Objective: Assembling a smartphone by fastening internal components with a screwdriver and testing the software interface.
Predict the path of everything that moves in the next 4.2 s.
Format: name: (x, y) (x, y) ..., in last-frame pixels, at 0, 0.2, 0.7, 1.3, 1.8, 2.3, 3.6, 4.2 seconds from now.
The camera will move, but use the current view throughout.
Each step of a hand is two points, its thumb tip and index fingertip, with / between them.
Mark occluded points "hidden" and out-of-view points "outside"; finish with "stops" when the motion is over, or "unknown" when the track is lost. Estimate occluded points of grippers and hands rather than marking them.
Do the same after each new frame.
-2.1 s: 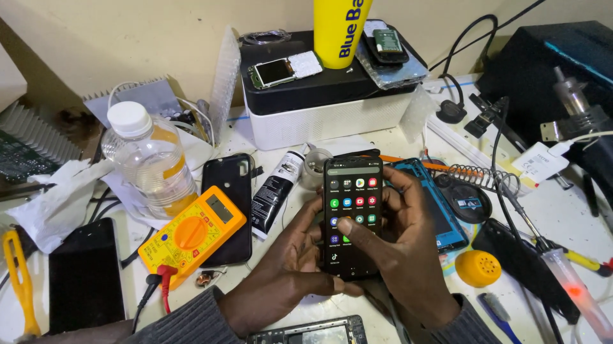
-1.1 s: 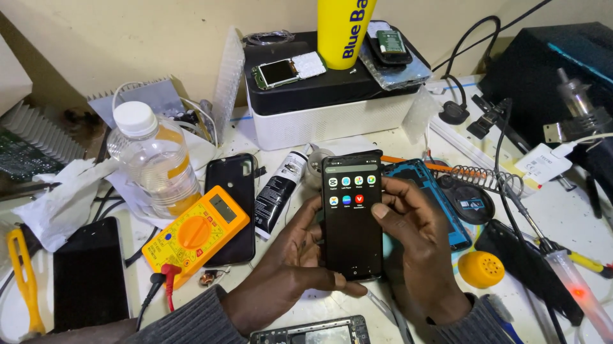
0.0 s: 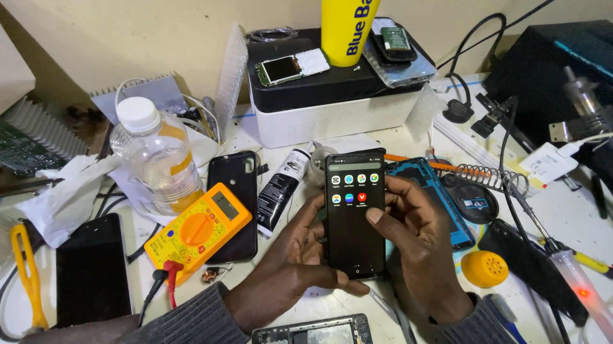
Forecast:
right hand: (371, 212)/(370, 185) (372, 212)/(371, 185) (351, 226)/(369, 180) (371, 221)/(374, 183) (365, 219)/(371, 181) (356, 220)/(370, 179) (385, 199)/(374, 190) (387, 198)/(375, 192)

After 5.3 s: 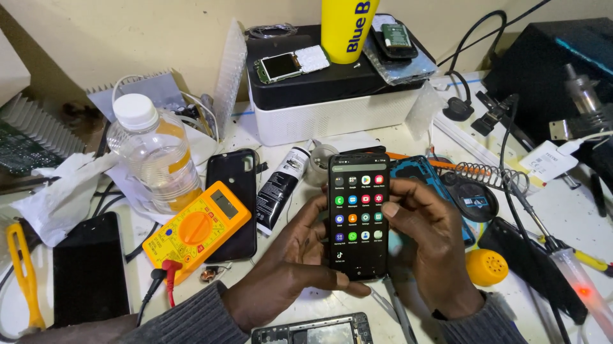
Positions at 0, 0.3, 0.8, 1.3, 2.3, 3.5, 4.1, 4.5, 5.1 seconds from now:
black smartphone with lit screen: (358, 215) (359, 218) (360, 220) (357, 219) (350, 214) (344, 207) stops
left hand: (351, 282)/(351, 196) (347, 275)/(349, 192) (352, 275)/(360, 199) (350, 269)/(356, 195) (344, 248)/(350, 191) (341, 247)/(321, 167) (340, 252)/(321, 167) (340, 257)/(321, 166) (337, 258)/(320, 167)
right hand: (389, 207)/(375, 188) (392, 204)/(377, 188) (386, 206)/(377, 185) (399, 206)/(390, 181) (389, 206)/(370, 185) (380, 248)/(346, 204) (357, 250)/(343, 200) (356, 239)/(341, 201) (359, 236)/(341, 199)

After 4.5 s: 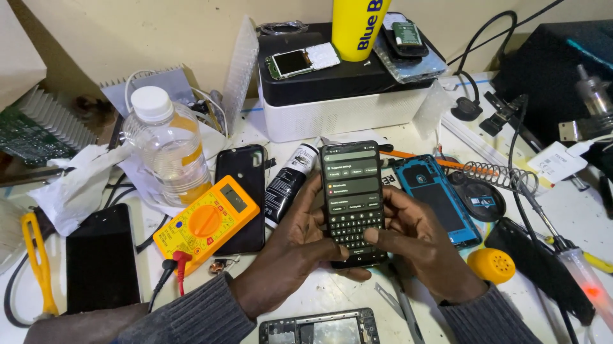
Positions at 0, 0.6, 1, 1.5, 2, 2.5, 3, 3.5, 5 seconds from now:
right hand: (365, 234)/(350, 197) (368, 231)/(350, 195) (359, 265)/(350, 187) (361, 235)/(363, 187) (394, 216)/(383, 196) (381, 237)/(364, 236) (397, 207)/(386, 183) (391, 226)/(378, 214) (404, 213)/(388, 205)

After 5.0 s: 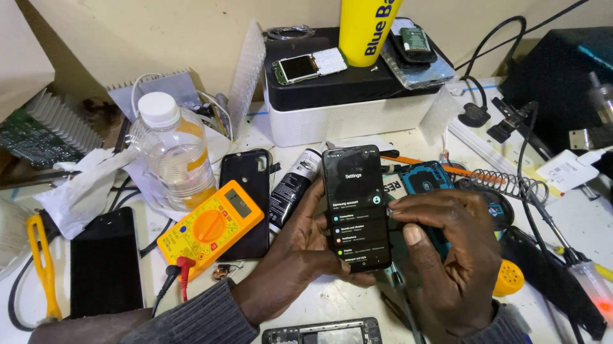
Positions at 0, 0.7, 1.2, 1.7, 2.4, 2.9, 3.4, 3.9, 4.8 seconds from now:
left hand: (349, 270)/(335, 173) (348, 270)/(335, 172) (351, 268)/(340, 171) (354, 268)/(342, 173) (354, 257)/(342, 170) (353, 262)/(341, 169) (354, 264)/(343, 170) (345, 266)/(339, 171) (345, 266)/(336, 167)
right hand: (414, 224)/(397, 215) (402, 248)/(386, 251) (395, 247)/(375, 249) (415, 228)/(393, 227) (394, 251)/(375, 247) (382, 254)/(366, 248) (387, 247)/(373, 237) (399, 235)/(394, 225) (374, 258)/(371, 186)

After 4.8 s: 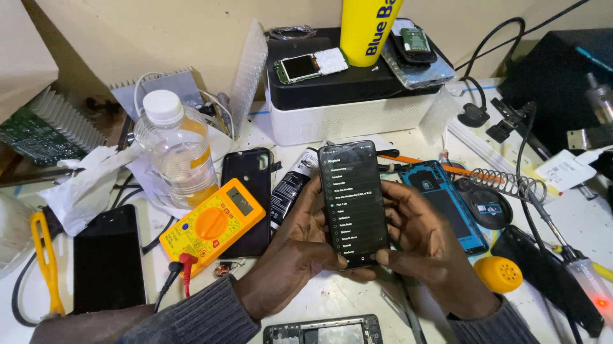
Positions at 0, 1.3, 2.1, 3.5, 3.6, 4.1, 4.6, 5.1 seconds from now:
right hand: (374, 255)/(371, 184) (396, 244)/(376, 242) (394, 233)/(376, 223) (398, 259)/(378, 269) (397, 260)/(376, 265) (401, 254)/(380, 262) (430, 228)/(400, 225) (428, 217)/(403, 217)

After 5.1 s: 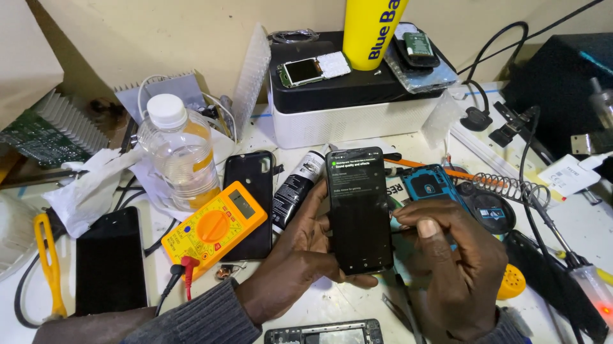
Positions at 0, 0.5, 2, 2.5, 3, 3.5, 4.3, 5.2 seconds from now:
black smartphone with lit screen: (359, 210) (361, 211) (361, 213) (360, 212) (360, 212) (363, 215) (364, 215) (371, 220)
left hand: (354, 267)/(332, 172) (352, 274)/(342, 169) (355, 277)/(343, 168) (353, 275)/(343, 170) (355, 277)/(344, 172) (359, 283)/(345, 173) (360, 284)/(350, 175) (355, 292)/(356, 184)
right hand: (429, 221)/(405, 220) (405, 217)/(404, 196) (380, 244)/(368, 210) (374, 272)/(365, 206) (381, 260)/(370, 209) (376, 240)/(370, 209) (374, 247)/(370, 215) (382, 224)/(378, 222)

